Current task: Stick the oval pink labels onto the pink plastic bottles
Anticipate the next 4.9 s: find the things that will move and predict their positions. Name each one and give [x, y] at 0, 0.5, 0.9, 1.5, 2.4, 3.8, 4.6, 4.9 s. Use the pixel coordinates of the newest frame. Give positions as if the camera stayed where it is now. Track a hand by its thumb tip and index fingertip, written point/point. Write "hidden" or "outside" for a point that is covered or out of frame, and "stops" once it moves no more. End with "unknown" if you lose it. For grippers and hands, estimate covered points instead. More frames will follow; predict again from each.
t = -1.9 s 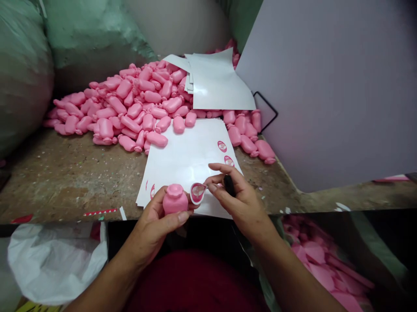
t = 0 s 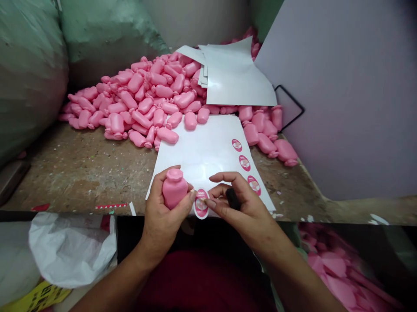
pink plastic bottle: [175, 189] [189, 195] [190, 194] [192, 193] [190, 192] [187, 187] [191, 191] [186, 191]
oval pink label: [201, 204] [200, 205] [197, 203] [195, 201] [195, 203] [193, 198] [196, 197] [213, 185]
black pen-like tool: [233, 198] [234, 199] [227, 198] [223, 195] [220, 196] [223, 193] [224, 203] [250, 183]
left hand: [196, 193]/[178, 171] [180, 173]/[192, 174] [178, 174]/[192, 173] [182, 178]/[195, 173] [193, 182]/[197, 177] [193, 181]/[190, 172] [190, 175]/[192, 171] [176, 172]/[189, 170]
right hand: [204, 199]/[209, 183] [206, 196]/[209, 179] [202, 194]/[204, 178] [200, 192]/[203, 177] [199, 194]/[198, 179] [192, 195]/[202, 192] [204, 195]/[203, 200] [217, 180]/[219, 184]

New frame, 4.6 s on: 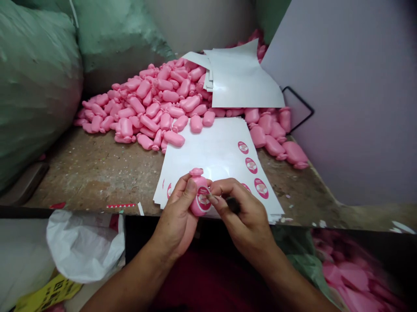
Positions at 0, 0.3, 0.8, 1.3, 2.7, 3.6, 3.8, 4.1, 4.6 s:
pink plastic bottle: [199, 192] [194, 193] [196, 193] [196, 190] [195, 190] [190, 192] [172, 195] [169, 189] [178, 191]
oval pink label: [203, 198] [220, 187] [201, 200] [200, 197] [197, 197] [191, 193] [172, 196] [169, 189] [179, 192]
black pen-like tool: [231, 205] [257, 185] [230, 189] [228, 185] [237, 189] [216, 198] [223, 197] [207, 212] [194, 213]
left hand: [197, 176]/[199, 173] [184, 174]/[196, 172] [188, 178]/[199, 174] [188, 176]/[200, 173] [204, 184]/[198, 172] [188, 180]/[193, 171] [171, 186]/[175, 178] [162, 177]/[169, 172] [171, 178]/[180, 176]
right hand: [211, 196]/[210, 201] [224, 182]/[226, 186] [206, 191]/[209, 200] [206, 187]/[209, 198] [215, 186]/[218, 176] [197, 202]/[195, 179] [196, 198]/[196, 183] [198, 208]/[185, 204] [193, 210]/[185, 207]

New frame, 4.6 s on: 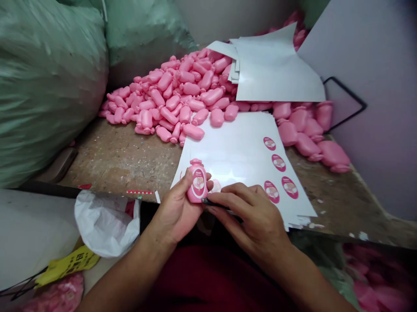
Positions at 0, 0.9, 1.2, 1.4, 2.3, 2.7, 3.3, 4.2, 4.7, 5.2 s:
pink plastic bottle: [197, 182] [207, 181] [208, 182] [206, 182] [216, 178] [215, 178] [208, 179] [184, 169] [192, 173] [203, 183]
oval pink label: [198, 183] [211, 181] [212, 181] [210, 180] [222, 192] [221, 188] [221, 186] [218, 187] [239, 191] [226, 185]
black pen-like tool: [215, 204] [235, 198] [230, 197] [231, 197] [243, 182] [244, 185] [245, 188] [262, 203] [277, 193] [262, 186]
left hand: [191, 168]/[201, 167] [204, 167]/[212, 167] [208, 167]/[211, 164] [206, 167]/[210, 163] [214, 178]/[217, 163] [217, 169]/[218, 164] [201, 162]/[207, 163] [212, 174]/[184, 147] [214, 173]/[194, 155] [227, 189]/[207, 167]
right hand: [214, 201]/[205, 197] [217, 198]/[213, 192] [222, 194]/[214, 192] [226, 191]/[216, 192] [220, 180]/[224, 201] [220, 187]/[231, 196] [221, 187]/[229, 197] [231, 202]/[227, 195] [243, 189]/[252, 198] [233, 183]/[233, 192]

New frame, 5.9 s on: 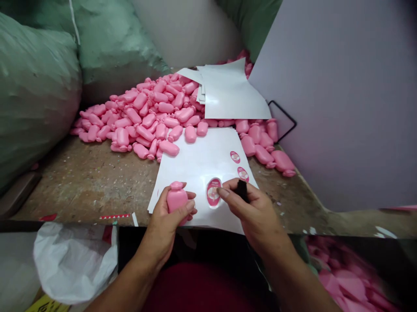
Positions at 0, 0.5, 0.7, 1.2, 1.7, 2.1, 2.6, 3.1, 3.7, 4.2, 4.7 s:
pink plastic bottle: [177, 200] [187, 201] [187, 200] [187, 200] [187, 201] [188, 201] [188, 201] [188, 199] stops
oval pink label: [214, 192] [194, 207] stops
black pen-like tool: [242, 191] [218, 199] [216, 198] [215, 197] [215, 198] [215, 198] [215, 198] [215, 198] [216, 197] [214, 196] [210, 207]
left hand: [194, 197]/[184, 186] [174, 184]/[189, 183] [169, 181]/[190, 182] [169, 181]/[191, 180] [171, 181]/[192, 182] [172, 183]/[191, 182] [173, 182]/[191, 182] [194, 192]/[193, 183] [203, 201]/[194, 183] [188, 188]/[193, 183] [189, 196]/[187, 182]
right hand: [216, 188]/[222, 199] [197, 198]/[200, 209] [195, 198]/[197, 209] [194, 198]/[196, 207] [194, 198]/[197, 207] [195, 199]/[197, 208] [194, 198]/[197, 207] [194, 198]/[197, 208] [197, 202]/[199, 209] [194, 199]/[199, 207] [197, 205]/[201, 211]

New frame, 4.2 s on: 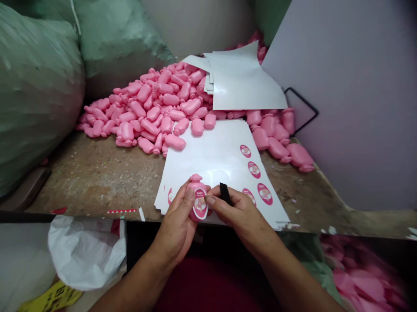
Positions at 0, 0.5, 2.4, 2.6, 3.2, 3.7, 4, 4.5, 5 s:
black pen-like tool: [225, 193] [220, 205] hidden hidden [225, 199] [218, 192] stops
pink plastic bottle: [145, 145] [145, 145] [145, 145] [145, 145] [133, 149] [185, 180] stops
left hand: [196, 185]/[201, 179] [198, 193]/[195, 179] [91, 196]/[98, 194] [137, 156]/[145, 148] [140, 152]/[138, 143] [194, 176]/[187, 166] [188, 175]/[182, 166] [190, 175]/[184, 166] [187, 174]/[183, 168]

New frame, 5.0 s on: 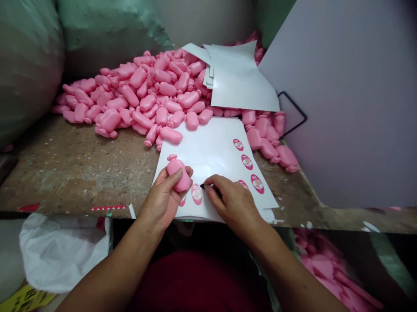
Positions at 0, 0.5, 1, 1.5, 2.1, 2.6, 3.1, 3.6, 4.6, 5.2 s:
black pen-like tool: [211, 189] [233, 184] [211, 190] [239, 195] [241, 193] [239, 193] [229, 193] stops
pink plastic bottle: [179, 174] [179, 173] [177, 174] [183, 187] [189, 193] [195, 197] [200, 195] [200, 194] [202, 194] [200, 190]
oval pink label: [197, 194] [197, 194] [197, 194] [207, 200] [216, 205] [217, 206] [209, 205] stops
left hand: [183, 170]/[179, 163] [182, 169]/[179, 163] [183, 169]/[180, 164] [206, 192]/[187, 171] [213, 199]/[195, 175] [190, 176]/[198, 175] [184, 174]/[206, 174] [188, 176]/[205, 174] [192, 178]/[207, 175] [206, 189]/[204, 173]
right hand: [208, 184]/[204, 187] [208, 180]/[219, 189] [200, 186]/[211, 192] [212, 187]/[221, 197] [217, 194]/[221, 200] [218, 196]/[221, 199] [211, 194]/[214, 177] [211, 192]/[215, 175] [210, 193]/[214, 176] [211, 193]/[212, 178]

